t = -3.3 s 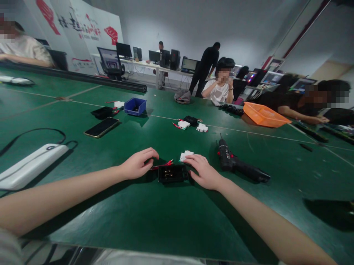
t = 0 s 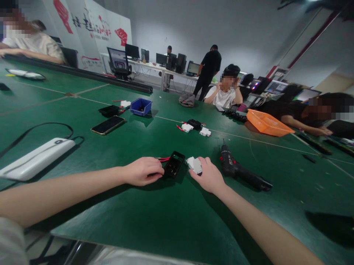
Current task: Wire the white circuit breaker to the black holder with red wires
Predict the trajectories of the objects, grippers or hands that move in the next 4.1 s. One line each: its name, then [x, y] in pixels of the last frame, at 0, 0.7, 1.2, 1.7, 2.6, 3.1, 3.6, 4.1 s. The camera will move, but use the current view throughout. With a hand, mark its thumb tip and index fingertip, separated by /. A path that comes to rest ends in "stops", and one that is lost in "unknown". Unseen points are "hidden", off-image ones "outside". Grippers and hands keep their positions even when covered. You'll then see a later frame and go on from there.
black plastic holder box: [174, 165] [177, 161] [177, 160] [183, 153] [183, 153] [184, 154] [184, 154] [196, 155]
white circuit breaker: [195, 165] [196, 165] [197, 170] [179, 189] [176, 187] stops
left hand: [160, 175]/[164, 176] [159, 167]/[166, 167] [158, 171]/[167, 170] [160, 170]/[172, 158] [160, 170]/[169, 163] stops
right hand: [191, 169]/[197, 160] [191, 169]/[198, 162] [193, 172]/[204, 171] [178, 200]/[180, 176] [184, 185]/[178, 174] [184, 183]/[177, 176] [185, 173]/[183, 166] [189, 169]/[191, 159]

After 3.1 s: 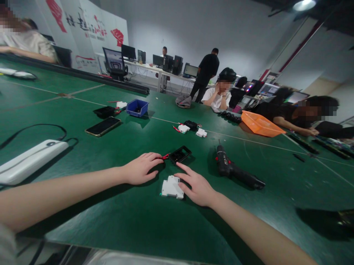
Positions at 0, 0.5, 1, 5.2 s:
black plastic holder box: [180, 155] [181, 155] [192, 155] [193, 154]
right hand: [180, 184]/[174, 177] [181, 174]/[179, 167] [186, 169]/[187, 159] unknown

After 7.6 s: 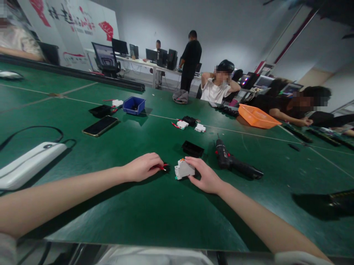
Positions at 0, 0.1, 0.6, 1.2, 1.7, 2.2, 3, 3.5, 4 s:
red wires: [163, 167] [162, 167] [163, 165] [158, 166] [157, 168] [156, 172] [156, 177] [157, 176] [160, 161]
left hand: [160, 169]/[163, 169] [160, 169]/[163, 170] [161, 168]/[163, 165] [156, 165]/[161, 166] [156, 171]/[159, 171] [156, 178]/[155, 178] [157, 186]/[152, 184] [157, 185]/[153, 183] [155, 166]/[159, 158]

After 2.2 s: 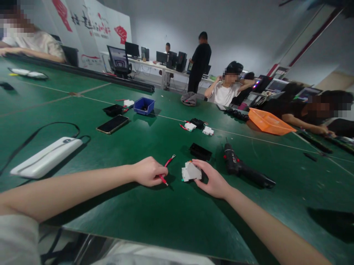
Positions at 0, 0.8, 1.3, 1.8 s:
red wires: [164, 172] [164, 177] [165, 177] [168, 162]
left hand: [164, 178]/[162, 179] [164, 187]/[159, 184] [164, 185]/[161, 183] [163, 167]/[166, 159]

